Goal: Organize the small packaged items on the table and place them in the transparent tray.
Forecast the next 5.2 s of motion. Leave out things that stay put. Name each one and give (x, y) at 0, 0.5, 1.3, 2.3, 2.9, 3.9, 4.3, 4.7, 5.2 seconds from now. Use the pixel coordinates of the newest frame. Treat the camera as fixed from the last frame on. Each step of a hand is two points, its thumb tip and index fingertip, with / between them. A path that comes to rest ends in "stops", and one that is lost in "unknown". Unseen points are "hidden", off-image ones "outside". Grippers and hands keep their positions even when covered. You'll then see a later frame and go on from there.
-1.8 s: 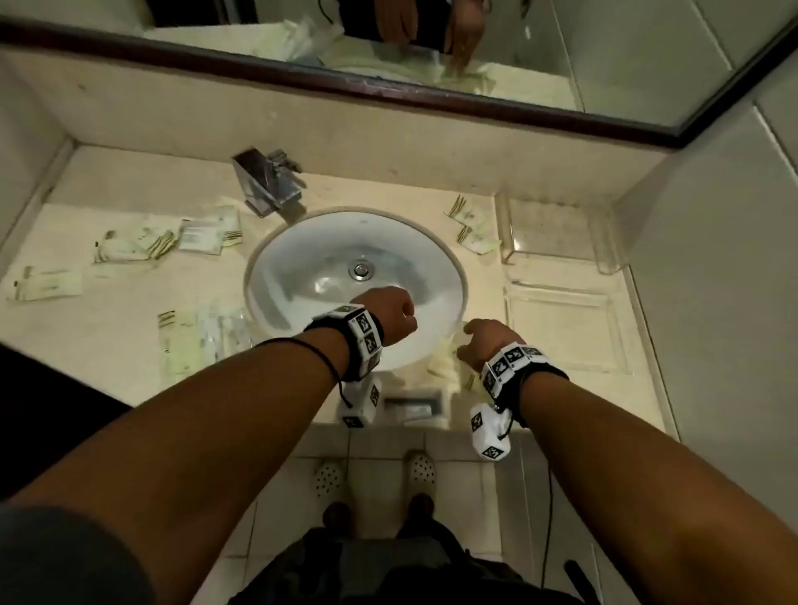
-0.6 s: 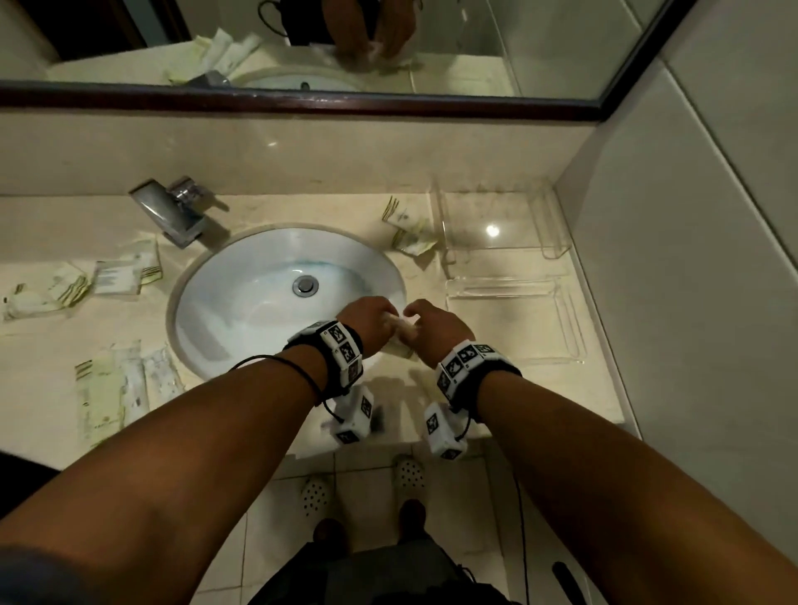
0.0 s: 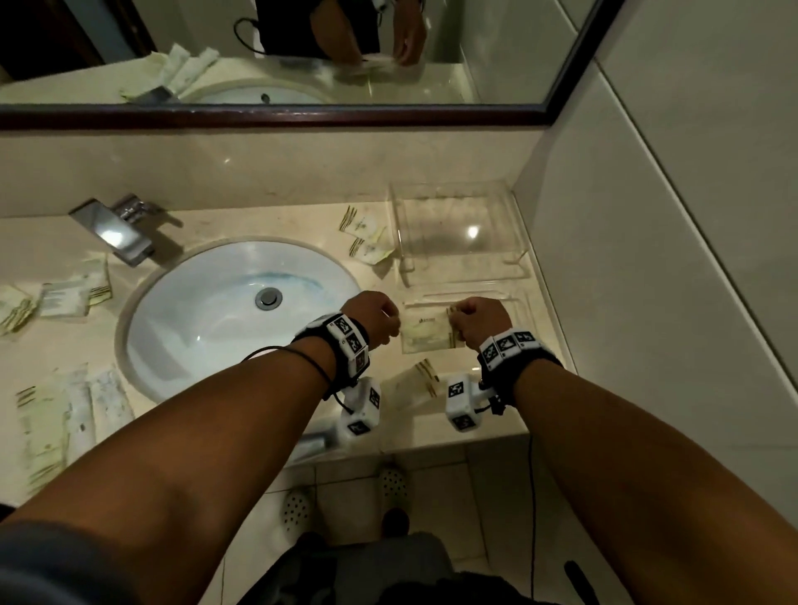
pale yellow striped packet: (428, 329) (439, 319) (429, 314) (447, 307) (447, 307) (447, 307) (447, 307) hidden hidden
pale yellow striped packet: (411, 384) (411, 384) (411, 384) (415, 350) (485, 309) (481, 307) (483, 303) stops
left hand: (395, 321)/(396, 319) (403, 334)/(398, 328) (409, 363)/(404, 349) (397, 344)/(402, 343) (446, 311)/(440, 295) (460, 328)/(449, 313) (453, 325)/(443, 310) (393, 290)/(380, 273) (331, 257)/(323, 239)
right hand: (449, 313)/(449, 323) (463, 307)/(462, 320) (441, 325)/(435, 316) (428, 346)/(447, 352) (509, 312)/(507, 309) (482, 335)/(485, 308) (474, 342)/(470, 314) (423, 293)/(419, 263) (362, 273)/(367, 250)

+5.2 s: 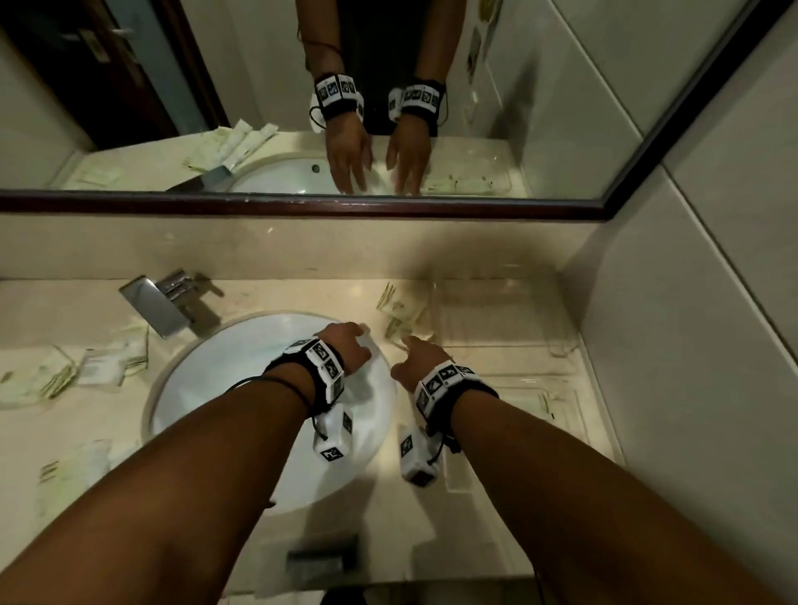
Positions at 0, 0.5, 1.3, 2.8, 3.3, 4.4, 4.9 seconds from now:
small cream striped sachet: (407, 332) (407, 332) (401, 338) (505, 410) (491, 415) (484, 422) (497, 426)
small cream striped sachet: (398, 302) (398, 302) (392, 305) (446, 399) (432, 401) (463, 406) (502, 393)
left hand: (365, 349)/(358, 325) (391, 326)/(391, 305) (380, 340)/(389, 314) (431, 407)/(437, 381) (422, 405)/(419, 377) (457, 407)/(449, 386) (494, 402)/(487, 386)
right hand: (396, 368)/(402, 339) (387, 353)/(402, 330) (400, 348)/(404, 345) (525, 406)/(520, 406) (513, 420)/(507, 413) (479, 448)/(473, 424) (513, 405)/(521, 402)

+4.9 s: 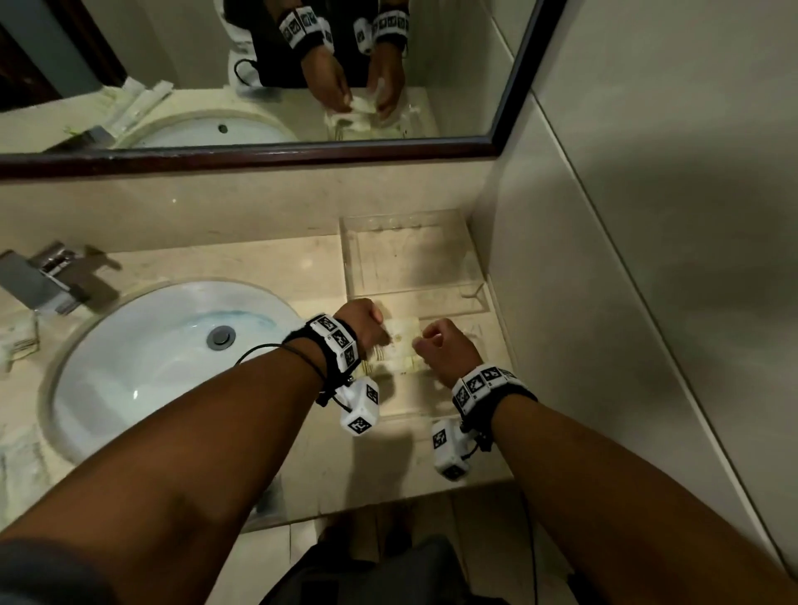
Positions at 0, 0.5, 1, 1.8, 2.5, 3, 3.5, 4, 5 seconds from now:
small cream striped sachet: (399, 332) (437, 347) (443, 344) (437, 347) (387, 368) stops
left hand: (390, 341)/(380, 325) (406, 352)/(412, 339) (421, 370)/(421, 359) (417, 394)/(415, 378) (352, 333)/(343, 306) (131, 433)/(122, 411) outside outside outside
right hand: (413, 343)/(422, 339) (464, 350)/(452, 346) (453, 359)/(449, 350) (435, 386)/(434, 347) (383, 334)/(383, 291) (237, 391)/(221, 345) (36, 509)/(28, 463) outside outside

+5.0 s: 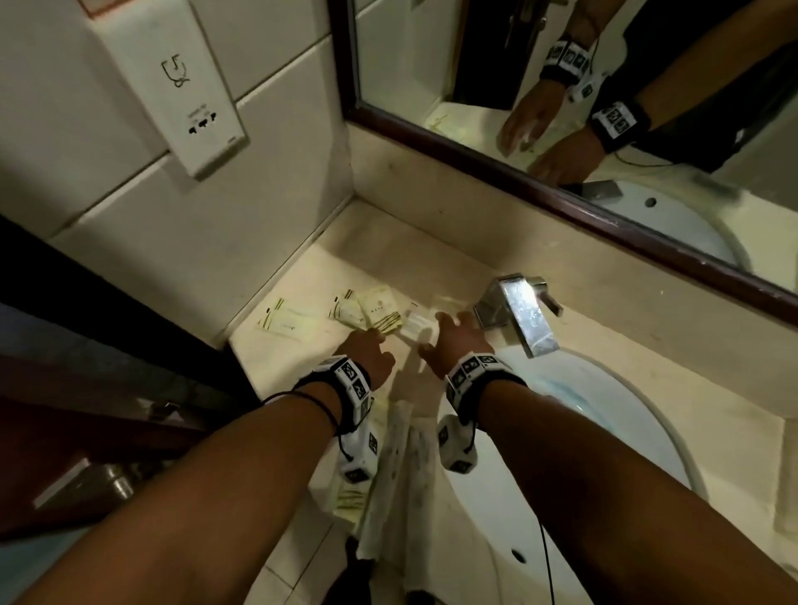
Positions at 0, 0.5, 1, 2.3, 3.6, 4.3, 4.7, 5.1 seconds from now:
small white packet: (416, 324) (414, 337) (407, 329) (599, 510) outside outside outside outside
pale yellow striped sachet: (446, 311) (446, 311) hidden (546, 462) outside outside outside outside
left hand: (389, 351)/(379, 336) (395, 342)/(386, 326) (421, 335)/(399, 312) (570, 468)/(559, 483) outside outside outside outside
right hand: (421, 346)/(439, 316) (425, 344)/(428, 330) (415, 357)/(415, 349) (617, 487)/(641, 451) outside outside outside outside

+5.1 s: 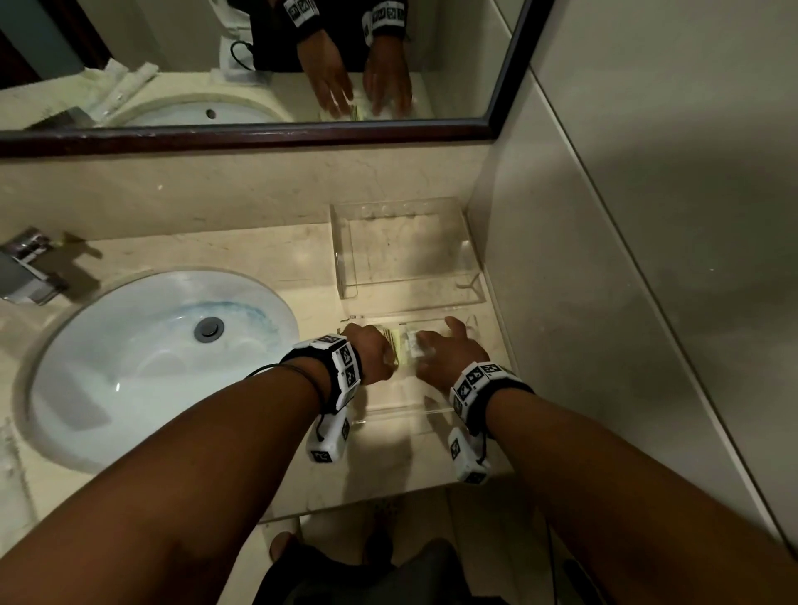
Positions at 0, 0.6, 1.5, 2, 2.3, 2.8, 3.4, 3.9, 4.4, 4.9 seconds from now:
left hand: (391, 366)/(383, 362) (398, 392)/(378, 374) (390, 375)/(373, 359) (352, 370)/(345, 348) (227, 379)/(226, 358) outside outside outside outside outside
right hand: (419, 369)/(415, 338) (421, 384)/(432, 333) (410, 379)/(418, 327) (376, 363)/(385, 307) (283, 378)/(292, 314) outside outside outside outside outside

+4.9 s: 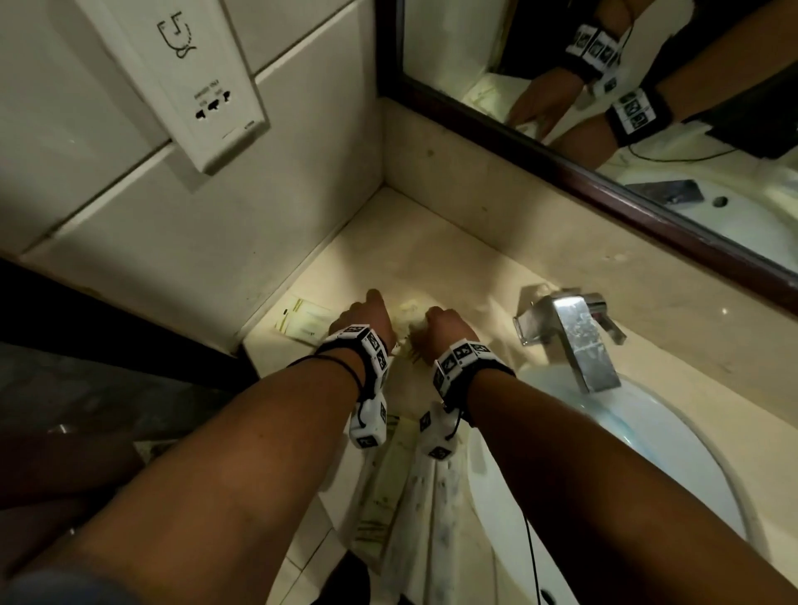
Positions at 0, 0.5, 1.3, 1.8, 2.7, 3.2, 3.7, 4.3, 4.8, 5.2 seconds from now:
yellow square striped packet: (410, 327) (433, 338) (583, 577) outside outside outside outside outside outside outside
cream striped packet: (389, 334) (408, 351) (529, 551) outside outside outside outside outside outside outside
left hand: (389, 332)/(374, 302) (400, 337)/(383, 330) (520, 546)/(518, 482) outside outside outside outside outside outside outside
right hand: (415, 331)/(429, 326) (438, 352)/(444, 341) (600, 604)/outside outside outside outside outside outside outside outside

